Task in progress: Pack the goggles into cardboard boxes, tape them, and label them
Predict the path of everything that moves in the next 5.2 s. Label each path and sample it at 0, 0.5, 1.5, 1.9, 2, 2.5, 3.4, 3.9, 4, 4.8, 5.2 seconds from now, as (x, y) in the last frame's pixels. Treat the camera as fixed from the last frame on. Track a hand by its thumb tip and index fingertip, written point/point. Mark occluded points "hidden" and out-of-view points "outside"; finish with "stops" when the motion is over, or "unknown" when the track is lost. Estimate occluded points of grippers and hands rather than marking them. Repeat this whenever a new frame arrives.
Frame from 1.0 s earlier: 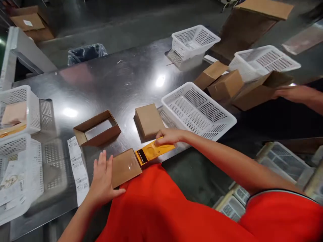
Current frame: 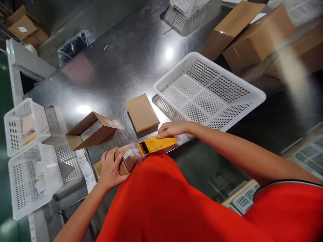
yellow tape dispenser: (156, 145) (145, 146) (135, 153) (140, 151) (137, 151) (157, 148) (179, 130) (174, 129) (161, 133) (132, 141) (136, 143)
small cardboard box: (117, 163) (123, 159) (119, 164) (120, 165) (115, 169) (116, 162) (127, 123) (127, 115) stops
small cardboard box: (92, 131) (92, 131) (92, 131) (92, 131) (92, 131) (92, 131) (92, 131) (90, 129) (93, 141) (119, 169) (119, 170)
left hand: (127, 171)/(124, 150) (128, 171)/(120, 151) (115, 177)/(108, 159) (114, 178)/(108, 159) (123, 171)/(114, 153) (120, 181)/(112, 166) (121, 128)/(118, 126) (93, 137)/(94, 135) (92, 152)/(96, 152) (107, 171)/(90, 161) (110, 186)/(106, 173)
right hand: (154, 140)/(166, 138) (143, 140)/(152, 142) (134, 148)/(146, 144) (138, 145)/(147, 146) (131, 147)/(139, 146) (152, 141)/(162, 148) (189, 131)/(191, 140) (187, 130)/(174, 135) (166, 140)/(158, 137) (123, 164)/(131, 152) (127, 160)/(137, 152)

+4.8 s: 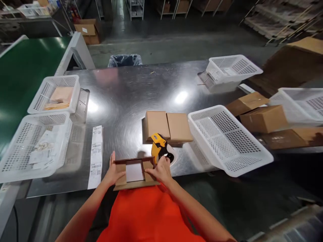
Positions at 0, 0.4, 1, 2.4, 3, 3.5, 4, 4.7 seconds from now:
yellow tape dispenser: (160, 149) (163, 154) (162, 151) (143, 175) (133, 174) (132, 175) (131, 173) (172, 165)
small cardboard box: (135, 173) (136, 173) (138, 170) (127, 167) (117, 170) (119, 173) (119, 171) (139, 166)
left hand: (124, 169)/(112, 151) (129, 185)/(127, 170) (127, 169)/(125, 167) (123, 166)/(124, 174) (109, 168)/(110, 173) (118, 176)/(117, 172) (127, 187)/(117, 160) (142, 181)/(139, 156)
right hand: (145, 169)/(155, 160) (150, 166)/(159, 162) (151, 164)/(161, 159) (147, 169)/(155, 176) (132, 170)/(142, 175) (132, 172)/(143, 176) (129, 170)/(139, 174) (170, 162)/(181, 163)

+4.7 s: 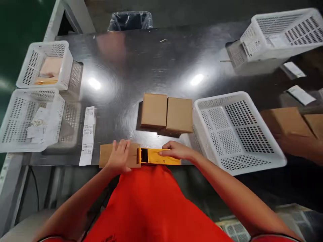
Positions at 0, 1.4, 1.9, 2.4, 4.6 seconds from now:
yellow tape dispenser: (158, 157) (185, 165) (200, 155) hidden (162, 82)
small cardboard box: (120, 155) (118, 129) (129, 112) (138, 108) (119, 118)
strip of shipping labels: (88, 136) (88, 136) (88, 136) (88, 136) (111, 153)
left hand: (128, 166)/(128, 142) (106, 150)/(113, 141) (121, 123)/(131, 114) (140, 124)/(142, 116) unknown
right hand: (157, 154)/(170, 156) (186, 159)/(191, 170) (213, 158)/(206, 166) unknown

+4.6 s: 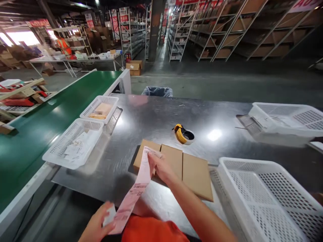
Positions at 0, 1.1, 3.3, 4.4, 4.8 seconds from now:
strip of shipping labels: (136, 190) (70, 241) (117, 195) (165, 190) (162, 210)
right hand: (148, 152)/(146, 153) (74, 150)/(78, 151) (139, 153)/(144, 144) (173, 158)/(173, 159) (163, 164)/(165, 153)

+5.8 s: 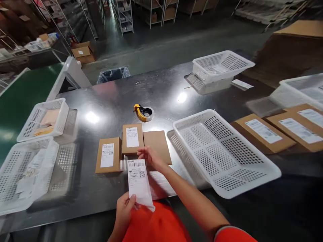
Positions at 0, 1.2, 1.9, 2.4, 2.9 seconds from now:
strip of shipping labels: (139, 183) (123, 217) outside hidden hidden
left hand: (137, 193)/(138, 202) (116, 228)/(115, 236) (154, 218)/(154, 208) (130, 203)/(131, 195) (115, 167)/(115, 151)
right hand: (139, 152)/(136, 152) (149, 141)/(151, 131) (172, 235)/(172, 234) unknown

